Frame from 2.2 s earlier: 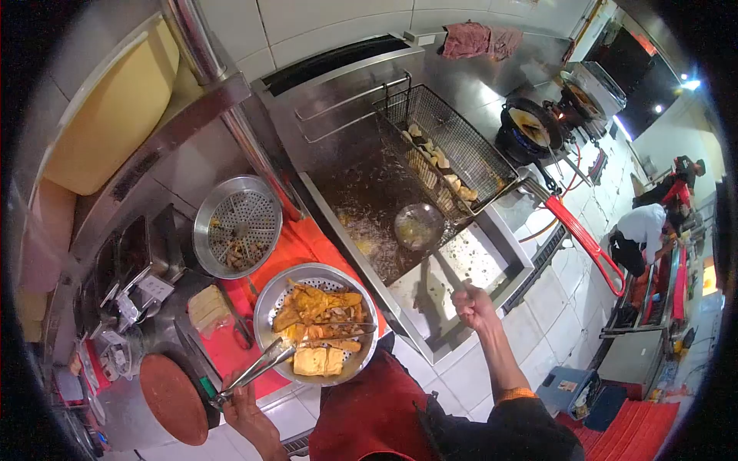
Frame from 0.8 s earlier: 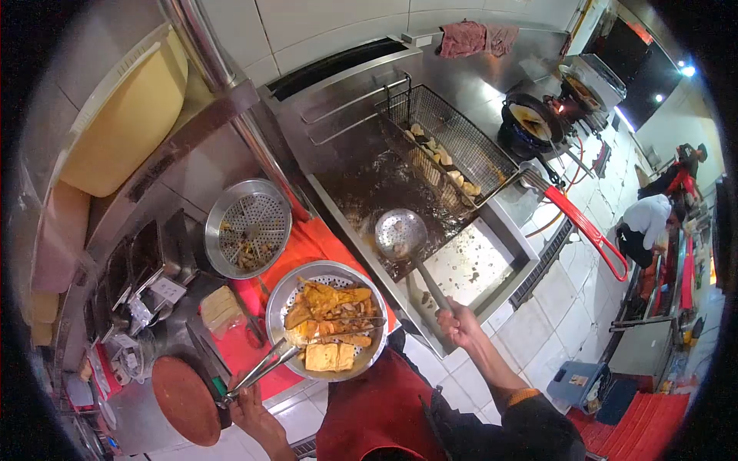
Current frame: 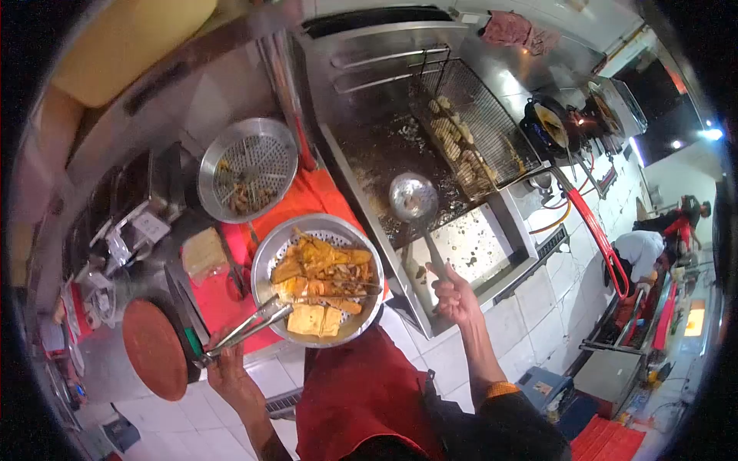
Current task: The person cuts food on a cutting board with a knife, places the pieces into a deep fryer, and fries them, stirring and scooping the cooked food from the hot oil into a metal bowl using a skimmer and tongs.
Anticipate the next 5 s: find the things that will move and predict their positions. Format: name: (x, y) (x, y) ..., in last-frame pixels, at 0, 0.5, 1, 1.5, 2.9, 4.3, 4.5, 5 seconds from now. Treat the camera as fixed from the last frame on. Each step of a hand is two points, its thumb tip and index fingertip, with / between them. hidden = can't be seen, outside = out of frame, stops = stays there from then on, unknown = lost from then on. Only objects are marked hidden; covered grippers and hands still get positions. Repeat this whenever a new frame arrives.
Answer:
metal skimmer ladle: (423, 226) (443, 204) (449, 201) (424, 225) (440, 275) (383, 176) (431, 180) (412, 211)
metal tongs: (244, 330) (244, 338) (244, 339) (245, 331) (255, 313) (216, 335) (227, 324) (237, 324)
left hand: (223, 350)/(217, 334) (223, 357)/(218, 341) (224, 357)/(218, 342) (222, 353)/(216, 337) (235, 329)/(234, 317) (200, 356)/(194, 341) (203, 352)/(196, 333) (216, 350)/(212, 334)
right hand: (453, 266)/(433, 265) (475, 232)/(453, 232) (472, 234)/(456, 235) (450, 270)/(433, 271) (473, 327)/(461, 328) (425, 282)/(433, 254) (449, 249)/(455, 234) (429, 238)/(423, 246)

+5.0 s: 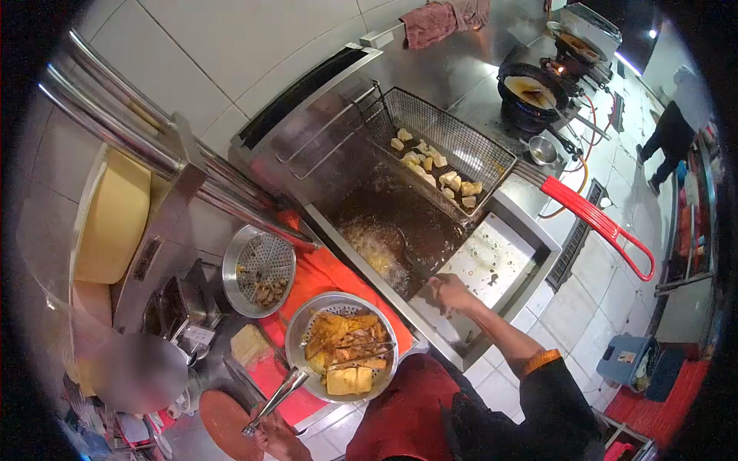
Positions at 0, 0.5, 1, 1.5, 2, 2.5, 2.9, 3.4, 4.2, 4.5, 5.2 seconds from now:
metal skimmer ladle: (408, 259) (409, 257) (408, 258) (423, 252) (436, 238) (437, 235) (434, 230) (452, 226) (428, 268) (430, 271) (472, 314)
metal tongs: (277, 399) (280, 397) (281, 396) (283, 392) (285, 391) (309, 359) (432, 257) (371, 289) (317, 370) (304, 369) (403, 363)
fried chicken leg piece: (374, 252) (378, 252) (377, 252) (396, 236) (411, 230) (412, 227) (408, 224) (409, 251) stops
left hand: (262, 420)/(259, 409) (262, 420)/(258, 408) (267, 418)/(263, 410) (266, 412)/(263, 403) (267, 413)/(263, 401) (310, 370)/(298, 354) (426, 271)/(423, 259) (377, 294)/(371, 287) (303, 382)/(294, 374) (293, 383)/(283, 373) (403, 372)/(400, 361)
right hand: (431, 280)/(431, 287) (431, 273)/(432, 277) (434, 271)/(435, 280) (462, 270)/(453, 279) (473, 263)/(475, 271) (467, 261)/(464, 269) (461, 262)/(460, 265) (482, 282)/(487, 267) (479, 269)/(491, 283) (477, 274)/(493, 289) (522, 342)/(508, 351)

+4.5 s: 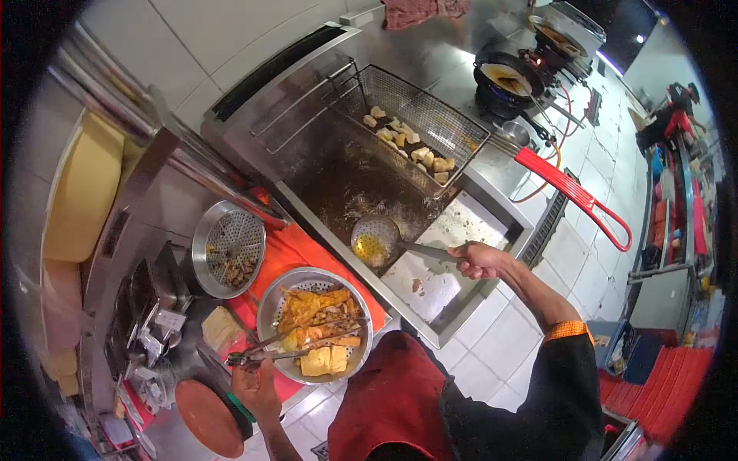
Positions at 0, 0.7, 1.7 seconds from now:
metal skimmer ladle: (402, 245) (446, 289) (445, 289)
metal tongs: (277, 347) (380, 335) (443, 284)
left hand: (267, 362)/(256, 351) (380, 344)/(377, 333) (399, 329)/(406, 307)
right hand: (450, 249)/(467, 263) (499, 316)/(485, 327) (474, 293)/(470, 279)

